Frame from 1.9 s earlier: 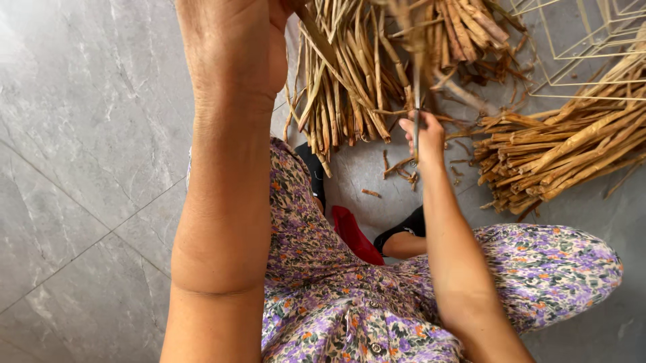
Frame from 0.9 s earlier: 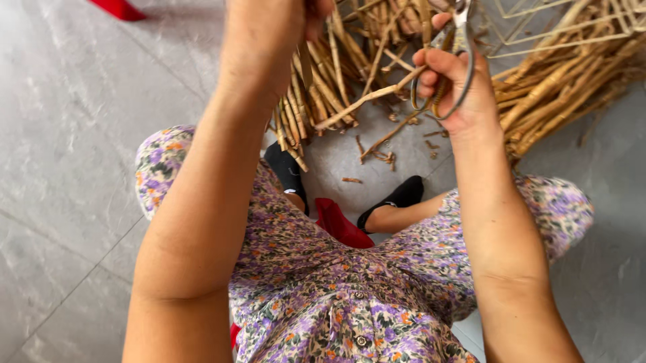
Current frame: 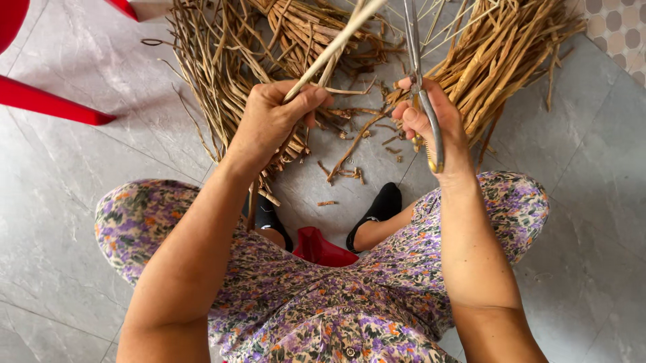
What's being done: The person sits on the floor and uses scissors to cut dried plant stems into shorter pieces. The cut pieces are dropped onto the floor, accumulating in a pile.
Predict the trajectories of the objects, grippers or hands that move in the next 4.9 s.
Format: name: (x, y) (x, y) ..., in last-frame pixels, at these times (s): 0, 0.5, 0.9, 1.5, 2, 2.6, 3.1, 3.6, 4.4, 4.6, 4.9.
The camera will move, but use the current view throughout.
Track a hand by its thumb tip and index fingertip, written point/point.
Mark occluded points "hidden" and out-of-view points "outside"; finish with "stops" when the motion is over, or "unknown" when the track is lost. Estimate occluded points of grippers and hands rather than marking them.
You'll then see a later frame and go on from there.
metal scissors: (419, 86) (434, 79) (351, 101) (397, 99) (348, 114) (370, 94) (365, 93) (361, 96) (374, 97) (368, 99) (357, 120)
small bunch of dried stems: (318, 66) (294, 58) (268, 75) (226, 48) (242, 71) (225, 97) (219, 107) (236, 101) (224, 68) (207, 78) (245, 72)
left hand: (319, 92)/(328, 98) (304, 77)/(315, 85) (253, 36)/(271, 40) (236, 36)/(255, 39) (249, 54)/(269, 56) (199, 43)/(208, 55) (232, 104)/(233, 105) (254, 97)/(248, 106) (235, 78)/(219, 84) (206, 44)/(218, 51) (251, 49)/(266, 56)
right hand: (404, 113)/(403, 84) (411, 102)/(410, 83) (338, 140)/(340, 112) (370, 109)/(387, 78) (339, 132)/(336, 117) (366, 104)/(356, 102) (359, 104)/(352, 101) (355, 105)/(349, 104) (367, 105)/(359, 102) (360, 109)/(353, 106) (336, 137)/(340, 125)

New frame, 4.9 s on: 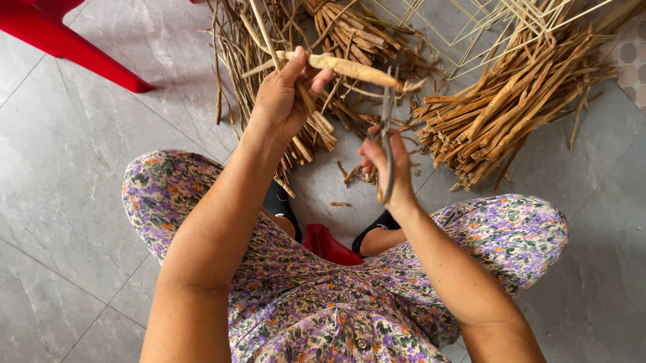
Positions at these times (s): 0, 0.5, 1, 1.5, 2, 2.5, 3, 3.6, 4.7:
metal scissors: (387, 131) (385, 129) (400, 126) (401, 123) (403, 121) (414, 107) (512, 103) (493, 103) (409, 107)
small bunch of dried stems: (288, 69) (318, 93) (317, 91) (318, 95) (334, 99) (373, 129) (371, 105) (360, 108) (274, 79)
left hand: (298, 48)/(311, 56) (341, 79)/(347, 85) (342, 80)/(347, 83) (344, 88)/(346, 93) (356, 109)/(363, 116) (379, 168)/(386, 172) (358, 146)/(367, 133) (343, 142)/(351, 132) (295, 87)/(293, 89)
right hand: (364, 144)/(368, 133) (362, 140)/(372, 124) (382, 136)/(384, 132) (388, 131)/(385, 133) (375, 144)/(383, 133) (401, 116)/(400, 106) (486, 113)/(494, 96) (479, 112)/(478, 111) (393, 124)/(397, 115)

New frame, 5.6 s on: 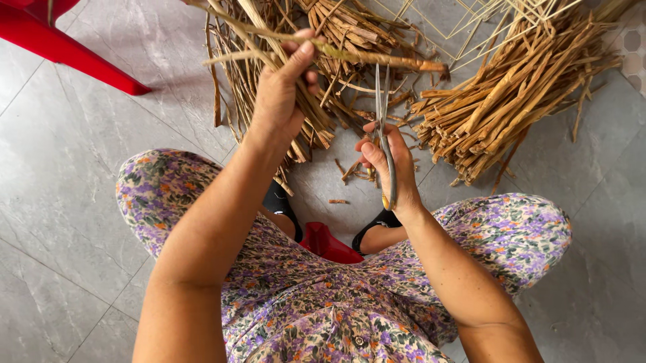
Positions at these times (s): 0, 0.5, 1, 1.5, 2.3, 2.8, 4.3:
metal scissors: (383, 131) (394, 122) (410, 115) (432, 106) (468, 87) (425, 86) (398, 118)
small bunch of dried stems: (278, 55) (300, 78) (322, 87) (313, 83) (248, 45) (240, 73) (299, 69)
left hand: (307, 46)/(309, 37) (331, 74)/(332, 68) (353, 93)/(359, 87) (336, 100)/(340, 99) (272, 49)/(275, 62) (259, 80)/(253, 86) (327, 65)/(332, 66)
right hand: (365, 144)/(368, 129) (376, 135)/(378, 127) (377, 135)/(389, 118) (412, 120)/(420, 102) (455, 92)/(453, 90) (411, 97)/(411, 92) (375, 134)/(386, 116)

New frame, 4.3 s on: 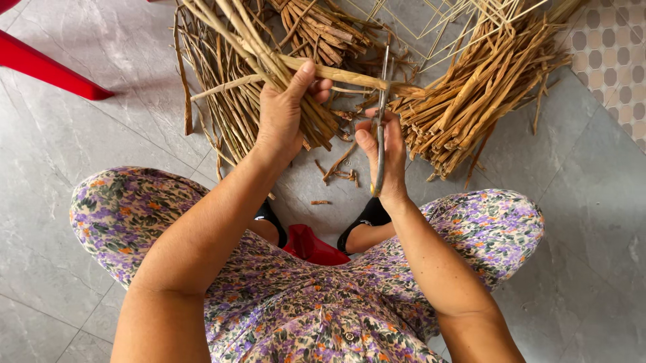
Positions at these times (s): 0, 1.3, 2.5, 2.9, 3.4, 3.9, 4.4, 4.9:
metal scissors: (382, 116) (448, 96) (384, 89) (368, 95) (371, 97) (329, 131) (366, 113) (365, 117)
small bunch of dried stems: (278, 71) (289, 77) (242, 68) (255, 66) (221, 52) (203, 54) (265, 71) (259, 71)
left hand: (306, 65)/(312, 66) (308, 98)/(323, 103) (259, 78)/(261, 80) (276, 74)/(269, 91) (239, 48)/(242, 55) (204, 33)/(227, 28) (287, 74)/(297, 62) (288, 71)/(293, 59)
right hand: (359, 133)/(369, 114) (434, 107)/(432, 90) (371, 101)/(370, 94) (353, 110)/(356, 102) (358, 109)/(358, 104) (321, 150)/(321, 134) (342, 133)/(353, 113) (341, 138)/(354, 110)

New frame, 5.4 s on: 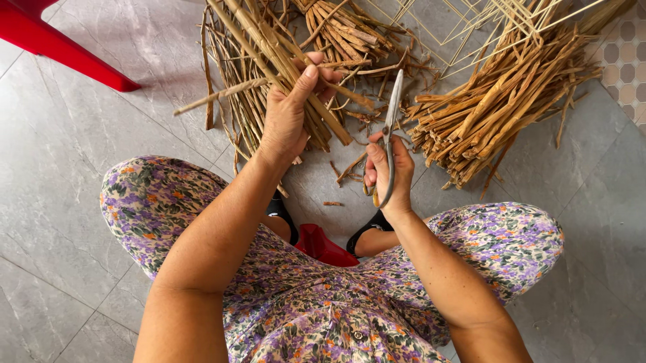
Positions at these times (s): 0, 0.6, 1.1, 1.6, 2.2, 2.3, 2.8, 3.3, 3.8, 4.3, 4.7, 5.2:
metal scissors: (388, 136) (433, 119) (424, 123) (436, 114) (466, 98) (454, 101) (412, 103) (409, 104) (432, 112) (406, 121) (412, 117) (407, 124)
small bunch of dried stems: (283, 71) (307, 90) (308, 91) (297, 81) (264, 64) (257, 64) (268, 57) (281, 51) (308, 66) (274, 60) (293, 73) (267, 62)
thin brown dried stem: hidden hidden hidden hidden hidden hidden hidden (325, 57) (367, 101) (370, 83) (377, 93) (344, 68)
left hand: (310, 68)/(319, 56) (328, 117)/(333, 128) (321, 114)/(321, 121) (318, 106)/(324, 110) (272, 48)/(286, 53) (262, 47)/(268, 53) (290, 68)/(289, 59) (304, 46)/(302, 49) (338, 74)/(336, 59) (307, 61)/(308, 49) (324, 74)/(328, 66) (283, 46)/(290, 39)
right hand: (371, 146)/(371, 142) (417, 139)/(415, 117) (404, 143)/(409, 118) (415, 135)/(422, 112) (453, 109)/(448, 100) (439, 111)/(437, 101) (393, 117)/(396, 108) (390, 119)/(394, 112) (416, 120)/(412, 110) (381, 143)/(385, 123) (390, 141)/(392, 118) (394, 127)/(388, 123)

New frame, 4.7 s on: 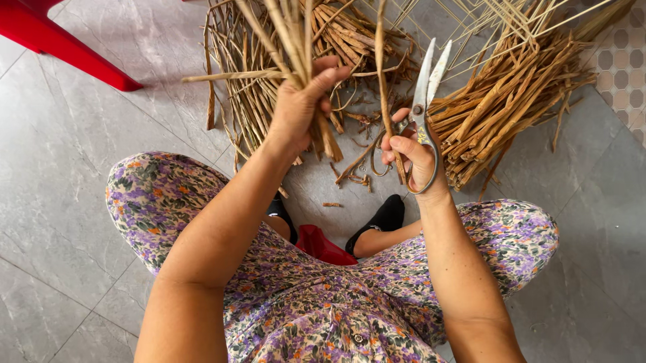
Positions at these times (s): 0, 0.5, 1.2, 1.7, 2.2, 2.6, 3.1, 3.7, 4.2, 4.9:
metal scissors: (418, 115) (413, 122) (396, 129) (444, 116) (467, 100) (442, 92) (410, 92) (419, 98) (445, 100) (493, 120)
small bunch of dried stems: (301, 71) (276, 60) (302, 67) (302, 73) (285, 62) (245, 53) (281, 61) (257, 30) (255, 40) (278, 66)
thin brown dried stem: (384, 91) (352, 66) (318, 53) (407, 41) hidden hidden hidden hidden hidden hidden
thick pale dried stem: hidden hidden hidden hidden hidden hidden hidden hidden (355, 81) (380, 75)
left hand: (332, 72)/(335, 65) (292, 44)/(298, 37) (332, 69)/(340, 63) (329, 86)/(335, 83) (310, 58)/(310, 71) (262, 46)/(263, 58) (296, 73)/(291, 76) (261, 14)/(255, 19) (292, 39)/(284, 42) (311, 53)/(308, 58)
right hand: (396, 138)/(398, 116) (400, 125)/(394, 121) (389, 137)/(381, 136) (428, 125)/(430, 108) (457, 107)/(449, 103) (433, 106)/(425, 98) (398, 103)/(396, 98) (406, 109)/(401, 102) (419, 119)/(424, 93) (445, 123)/(477, 106)

